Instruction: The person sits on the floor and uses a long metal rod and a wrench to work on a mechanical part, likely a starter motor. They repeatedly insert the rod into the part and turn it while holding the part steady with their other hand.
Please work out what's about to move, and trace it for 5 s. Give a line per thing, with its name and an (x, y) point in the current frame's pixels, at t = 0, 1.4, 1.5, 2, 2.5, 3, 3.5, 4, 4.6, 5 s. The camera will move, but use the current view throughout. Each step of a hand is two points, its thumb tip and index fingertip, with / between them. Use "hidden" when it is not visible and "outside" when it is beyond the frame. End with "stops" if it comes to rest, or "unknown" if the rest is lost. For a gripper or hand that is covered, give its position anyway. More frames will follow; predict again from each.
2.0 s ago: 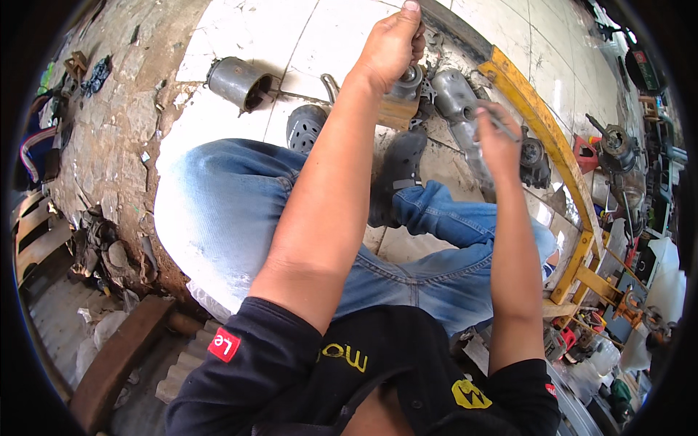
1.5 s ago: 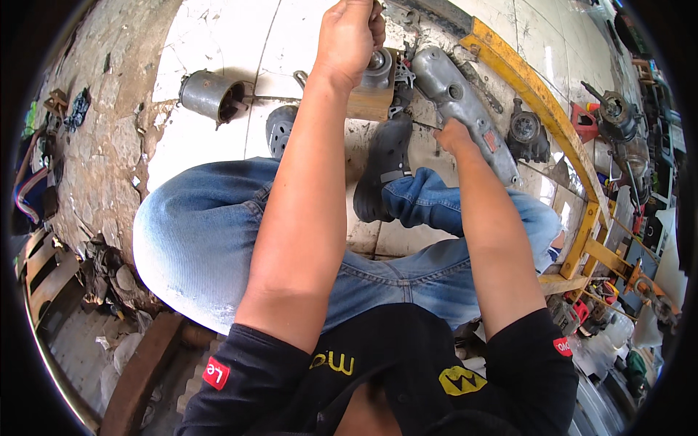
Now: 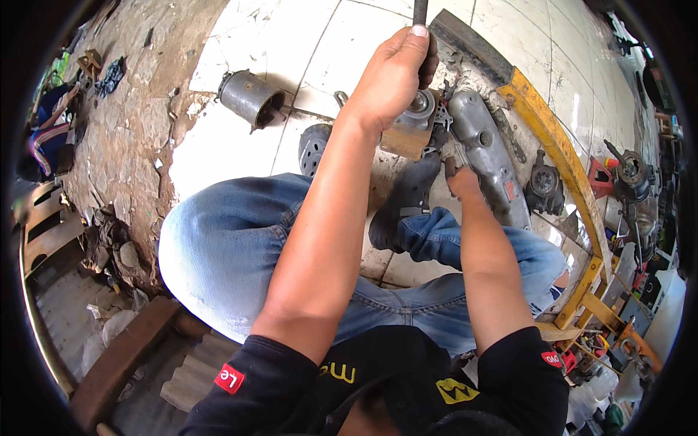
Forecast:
long dark metal rod: (420, 12) outside outside outside outside (371, 3) (376, 12) (380, 15) stops
rolled reddish-brown sandpaper: (450, 167) (419, 104) (419, 113) (408, 91) (417, 121) (411, 123) (425, 134) (426, 136) (427, 138) (414, 136)
left hand: (423, 28)/(436, 55) (359, 14)/(383, 52) (361, 15)/(385, 53) (361, 21)/(382, 59) (350, 23)/(375, 57) (372, 19)/(390, 58) (373, 19)/(393, 57) (378, 21)/(395, 56) stops
right hand: (449, 174)/(458, 177) (420, 115)/(418, 94) (418, 124)/(418, 103) (407, 114)/(397, 83) (407, 151)/(416, 103) (393, 145)/(427, 108) (416, 152)/(423, 116) (412, 153)/(421, 120) (414, 153)/(424, 119) (397, 152)/(424, 119)

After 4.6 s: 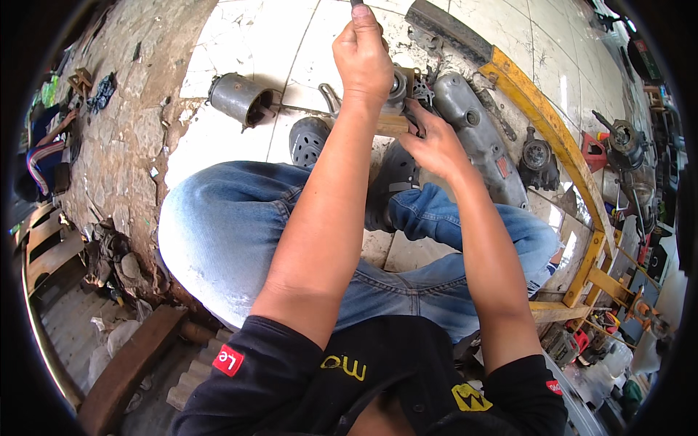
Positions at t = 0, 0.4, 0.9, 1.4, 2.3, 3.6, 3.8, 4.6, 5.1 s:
rolled reddish-brown sandpaper: (414, 120) (401, 119) (395, 117) (409, 108) (395, 110) (395, 101) (401, 98) (416, 118) (400, 103)
right hand: (403, 135)/(410, 102) (385, 135)/(410, 102) (389, 132)/(410, 102) (408, 104)/(412, 91) (399, 109)/(404, 94) (373, 117)/(416, 89) (373, 112)/(417, 86) (407, 127)/(415, 101) (385, 114)/(415, 89)

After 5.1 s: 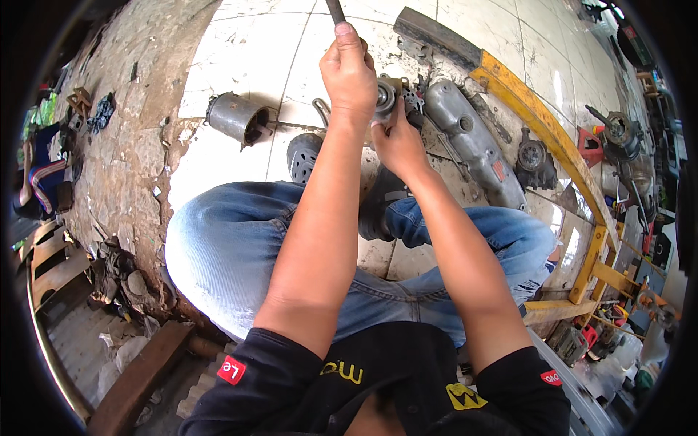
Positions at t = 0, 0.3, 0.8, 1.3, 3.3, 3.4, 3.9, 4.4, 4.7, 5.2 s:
long dark metal rod: (336, 11) (337, 13) (338, 13) (335, 10) outside outside outside outside outside outside
rolled reddish-brown sandpaper: (392, 116) (391, 115) (392, 107) (394, 99) hidden hidden hidden hidden hidden (395, 102)
left hand: (336, 23)/(359, 55) (339, 22)/(361, 56) (339, 22)/(361, 54) (337, 26)/(360, 56) (364, 27)/(382, 59) (361, 30)/(381, 60) (367, 26)/(385, 59) (367, 29)/(385, 60) (345, 28)/(366, 60) (335, 29)/(359, 61)
right hand: (377, 127)/(406, 100) (375, 135)/(409, 93) (369, 126)/(406, 85) (381, 126)/(394, 83) (373, 121)/(400, 79) (378, 129)/(400, 84) (378, 124)/(398, 89) (381, 124)/(399, 80) (380, 132)/(395, 80) (377, 131)/(393, 91)

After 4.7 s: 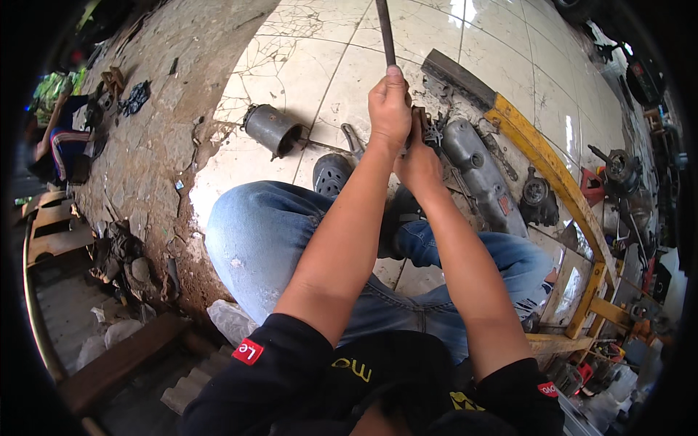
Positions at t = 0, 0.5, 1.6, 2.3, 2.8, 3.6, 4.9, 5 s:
long dark metal rod: (386, 31) (379, 30) (376, 36) (373, 30) (373, 31) (385, 43) (378, 25) (371, 27)
gray metal bearing housing: (414, 131) (414, 131) (414, 131) (414, 131) (414, 131) (414, 131) (429, 127) (427, 126)
rolled reddish-brown sandpaper: hidden (421, 135) (417, 126) (415, 144) (410, 150) (417, 158) (470, 167) (470, 161)
left hand: (391, 65)/(403, 95) (383, 65)/(398, 95) (379, 63)/(394, 94) (378, 60)/(392, 93) (377, 61)/(393, 92) (384, 61)/(398, 92) (390, 29)/(407, 46) (380, 31)/(399, 48)
right hand: (405, 160)/(422, 115) (404, 158)/(419, 125) (408, 155)/(417, 116) (397, 166)/(423, 132) (396, 165)/(423, 126) (405, 177)/(427, 134) (468, 176)/(465, 154) (464, 167)/(462, 146)

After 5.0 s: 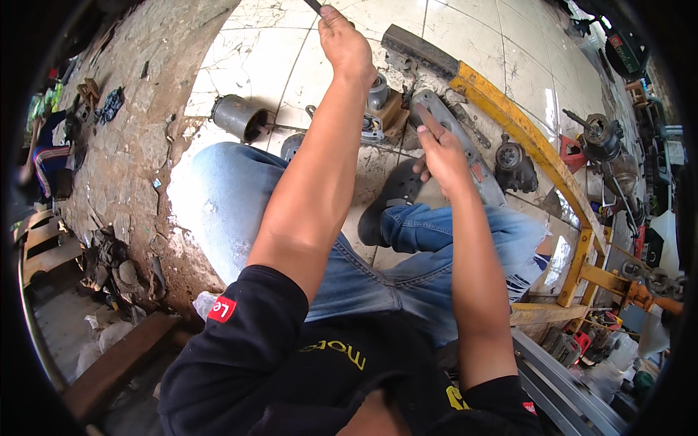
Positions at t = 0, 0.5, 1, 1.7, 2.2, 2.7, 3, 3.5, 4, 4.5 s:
long dark metal rod: (313, 5) (282, 8) (253, 11) (252, 26) (249, 24) (251, 25) (253, 28) (252, 26) (250, 21) (244, 15)
rolled reddish-brown sandpaper: (428, 122) (384, 100) (401, 94) (383, 86) (409, 103) (392, 116) (412, 112) (414, 104) (423, 117) (382, 111)
left hand: (321, 8)/(343, 22) (304, 22)/(338, 43) (286, 32)/(325, 51) (287, 45)/(329, 60) (287, 48)/(331, 64) (288, 48)/(327, 64) (287, 49)/(327, 64) (284, 45)/(322, 60) (277, 39)/(318, 52) (282, 36)/(320, 50)
right hand: (421, 128)/(419, 108) (372, 110)/(389, 90) (401, 100)/(395, 84) (387, 92)/(382, 94) (415, 110)/(407, 99) (401, 114)/(390, 101) (417, 113)/(412, 106) (412, 113)/(411, 94) (421, 113)/(429, 119) (389, 106)/(392, 106)

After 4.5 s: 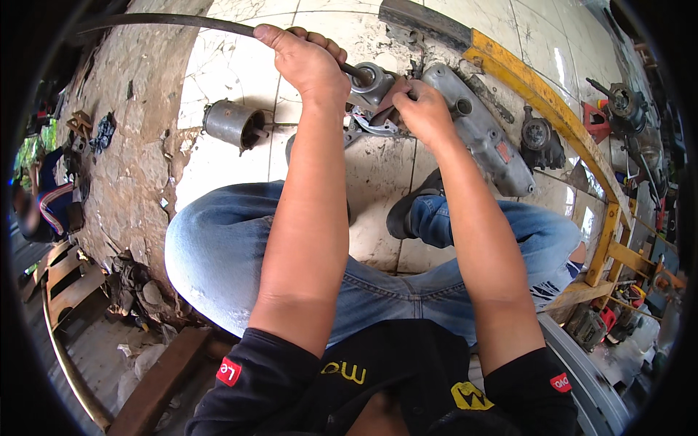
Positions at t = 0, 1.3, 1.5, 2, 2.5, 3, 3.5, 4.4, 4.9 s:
long dark metal rod: (199, 21) (256, 29) (259, 29) (256, 31) (246, 29) (203, 21) (206, 22) (207, 21) (258, 32)
rolled reddish-brown sandpaper: (392, 98) (408, 77) (399, 74) (395, 81) (418, 70) (411, 93) (399, 88) (389, 86) (389, 94)
right hand: (399, 92)/(403, 90) (403, 89)/(410, 82) (402, 86)/(407, 80) (403, 89)/(407, 80) (408, 84)/(416, 78) (413, 107)/(416, 96) (398, 99)/(410, 83) (390, 98)/(396, 86) (392, 98)/(395, 87)

